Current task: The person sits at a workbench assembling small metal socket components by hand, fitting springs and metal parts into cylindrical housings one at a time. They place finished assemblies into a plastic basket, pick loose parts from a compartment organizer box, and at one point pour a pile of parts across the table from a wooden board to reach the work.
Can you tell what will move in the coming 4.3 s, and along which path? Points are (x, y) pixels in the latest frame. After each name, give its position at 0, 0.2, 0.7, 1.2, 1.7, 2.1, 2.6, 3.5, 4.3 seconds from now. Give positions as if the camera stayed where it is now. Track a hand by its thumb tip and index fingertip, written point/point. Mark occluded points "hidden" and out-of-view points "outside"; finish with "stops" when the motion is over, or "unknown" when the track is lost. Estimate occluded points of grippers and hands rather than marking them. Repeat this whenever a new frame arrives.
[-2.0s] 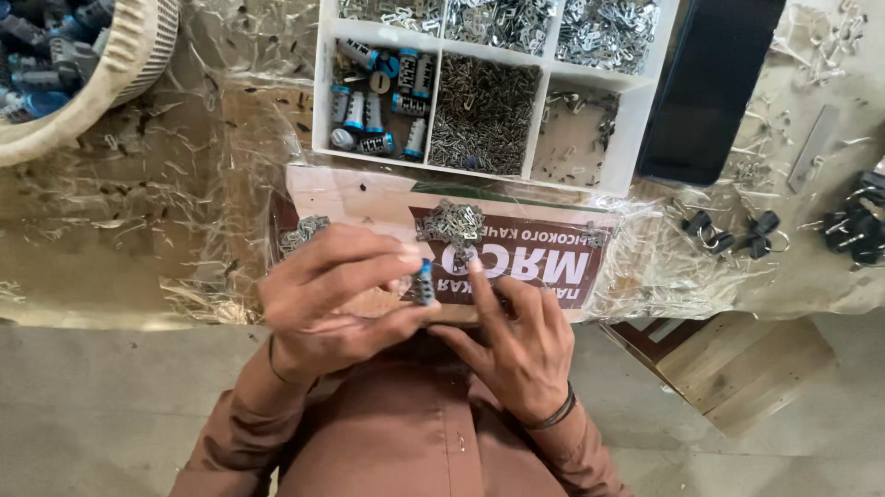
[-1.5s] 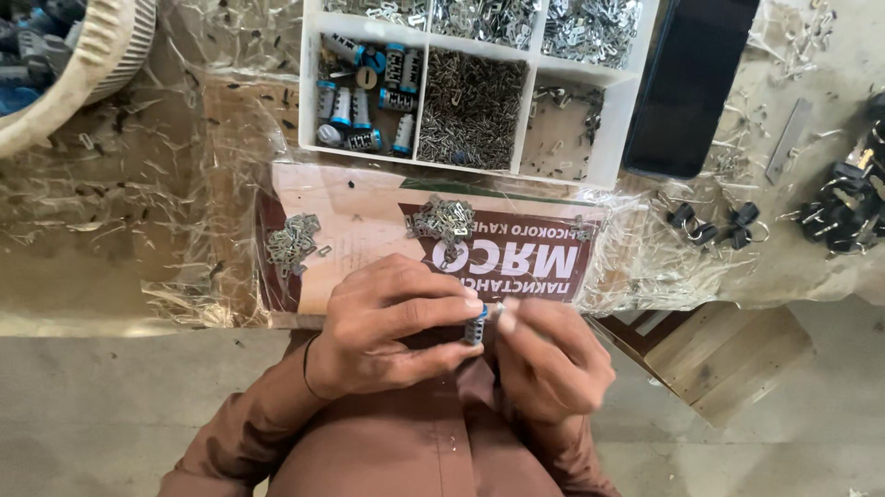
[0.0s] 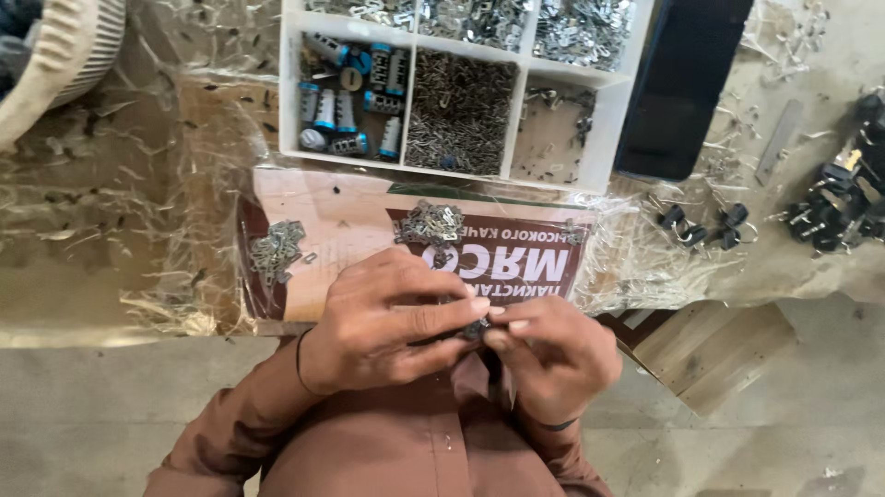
grey lock cylinder with blue cap: (477, 327) (481, 339) (480, 326) (475, 328) (484, 346) (477, 341) (468, 328) (465, 345) (469, 356)
left hand: (462, 340)/(480, 306) (468, 353)/(483, 321) (471, 341)/(479, 303) (470, 346)/(477, 305) (472, 364)/(483, 324) (465, 352)/(481, 318) (461, 347)/(467, 306) (460, 362)/(463, 326) (460, 376)/(468, 335)
right hand: (495, 322)/(520, 322) (497, 324)/(518, 307) (472, 317)/(549, 257) (480, 323)/(505, 303) (509, 350)/(533, 352) (498, 334)/(499, 338) (472, 323)/(538, 272) (512, 318)/(535, 312) (504, 360)/(513, 361)

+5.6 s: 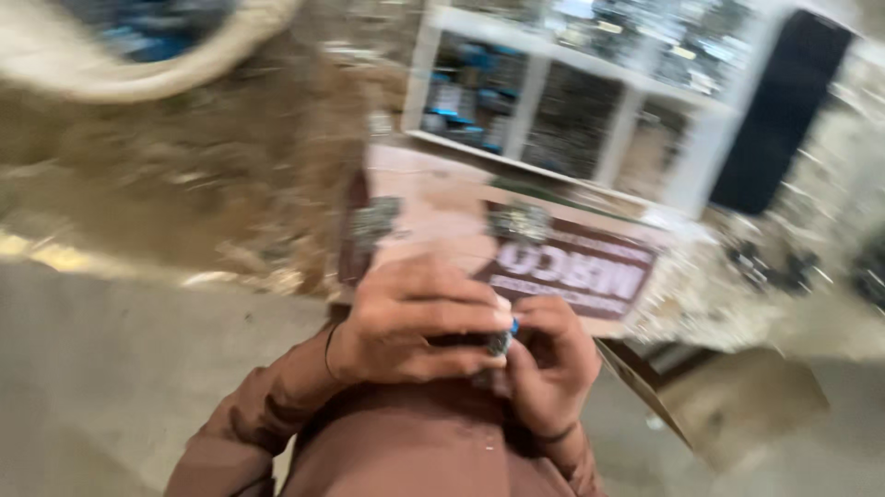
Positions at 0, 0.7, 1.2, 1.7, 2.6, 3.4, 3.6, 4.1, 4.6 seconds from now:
grey lock cylinder with blue cap: (502, 337) (396, 293) (445, 304) (415, 276) (450, 302) (446, 315) (332, 261) (387, 268) (488, 309)
left hand: (483, 350)/(489, 312) (399, 315)/(382, 271) (439, 327)/(439, 284) (415, 295)/(402, 255) (446, 326)/(441, 281) (438, 329)/(436, 291) (344, 279)/(315, 237) (394, 289)/(374, 244) (482, 329)/(485, 291)
right hand: (485, 333)/(511, 313) (450, 331)/(448, 323) (490, 318)/(503, 313) (459, 286)/(482, 264) (505, 305)/(517, 304) (479, 324)/(490, 294) (407, 298)/(417, 264) (454, 332)/(444, 328) (542, 299)/(540, 288)

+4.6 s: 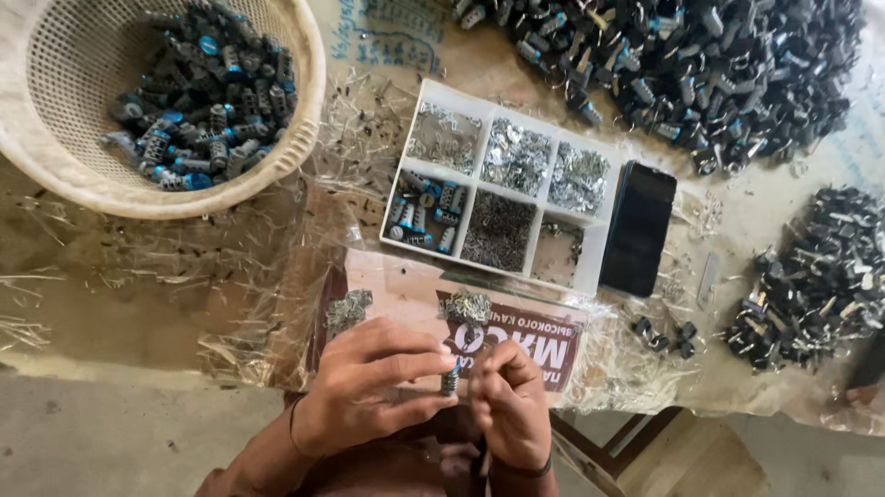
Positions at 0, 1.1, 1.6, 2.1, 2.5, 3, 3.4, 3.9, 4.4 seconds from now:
grey lock cylinder with blue cap: (451, 378) (436, 373) (462, 390) (465, 390) (467, 392) (488, 386) (510, 374) (512, 382) (482, 383)
black-headed keys on ring: (649, 333) (649, 333) (649, 333) (649, 333) (649, 333) (649, 333) (664, 358) (543, 398) (507, 385)
left hand: (446, 399)/(448, 362) (434, 396)/(430, 355) (452, 416)/(456, 371) (456, 413)/(461, 372) (457, 414)/(464, 373) (467, 395)/(487, 377) (500, 380)/(510, 356) (504, 387)/(517, 365) (477, 397)/(479, 369)
right hand: (493, 374)/(490, 366) (459, 423)/(468, 408) (482, 412)/(495, 408) (480, 408)/(484, 400) (474, 412)/(483, 388) (567, 381)/(579, 363) (657, 352)/(668, 340) (541, 396)/(553, 371) (498, 390)/(501, 373)

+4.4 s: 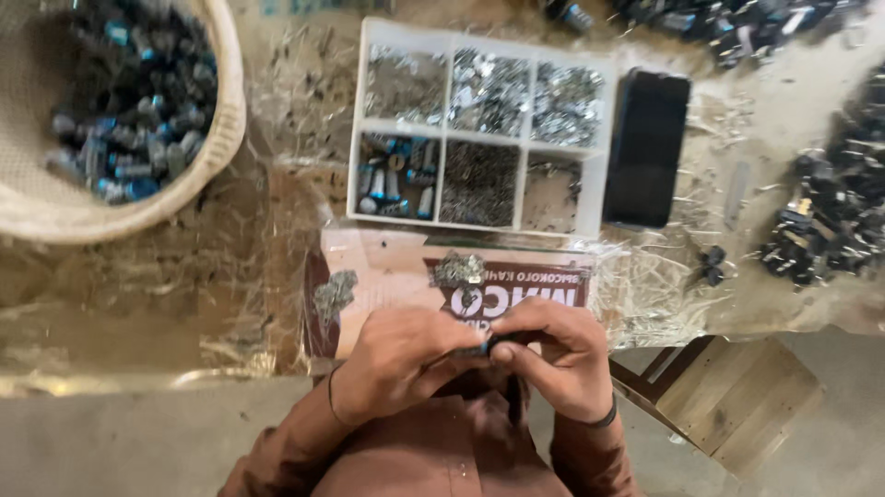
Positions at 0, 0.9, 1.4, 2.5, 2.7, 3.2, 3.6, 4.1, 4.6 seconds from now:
left hand: (476, 362)/(470, 336) (421, 316)/(402, 295) (482, 324)/(472, 306) (415, 200)/(427, 184) (441, 315)/(478, 282) (478, 235)/(495, 183) (468, 159)/(473, 107) (481, 171)/(477, 109) (472, 172)/(468, 106)
right hand: (500, 349)/(501, 332) (736, 262)/(781, 244) (678, 328)/(677, 305) (546, 288)/(557, 268) (494, 275)/(494, 265) (481, 233)/(496, 213) (480, 147)/(488, 139) (500, 119)/(503, 105) (494, 155)/(492, 144)

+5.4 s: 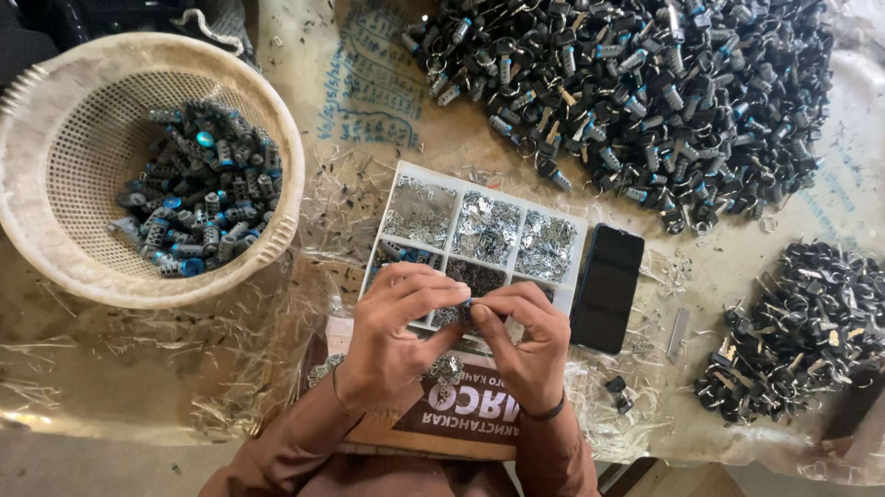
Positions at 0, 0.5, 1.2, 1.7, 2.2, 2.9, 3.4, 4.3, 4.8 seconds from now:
left hand: (461, 325)/(465, 293) (467, 333)/(470, 298) (470, 338)/(471, 303) (462, 323)/(462, 289) (459, 327)/(456, 293) (457, 323)/(456, 296) (460, 330)/(460, 301) (454, 322)/(459, 297) (470, 336)/(468, 312)
right hand: (477, 308)/(478, 304) (479, 315)/(482, 307) (486, 317)/(487, 313) (476, 292)/(488, 277) (482, 311)/(484, 309) (469, 314)/(474, 309) (470, 323)/(477, 313) (469, 318)/(472, 305) (475, 331)/(475, 320)

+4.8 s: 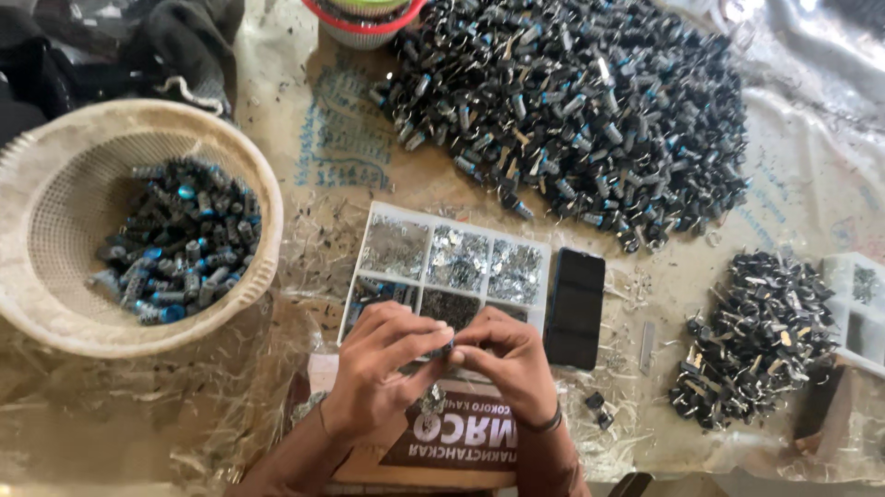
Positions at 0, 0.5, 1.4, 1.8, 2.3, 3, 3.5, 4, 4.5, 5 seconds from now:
grey lock cylinder with blue cap: (440, 351) (432, 345) (431, 336) (428, 342) stops
left hand: (450, 359)/(447, 335) (441, 355)/(436, 324) (433, 351)/(434, 314) (433, 356)/(434, 318) (427, 354)/(426, 318) stops
right hand: (456, 356)/(455, 345) (455, 357)/(457, 345) (454, 321)/(457, 309) (445, 315)/(445, 306) (447, 328)/(450, 321) (446, 333)/(447, 327) (443, 333)/(446, 329) (445, 319)/(451, 311) (471, 331)/(466, 334) (444, 344)/(444, 334)

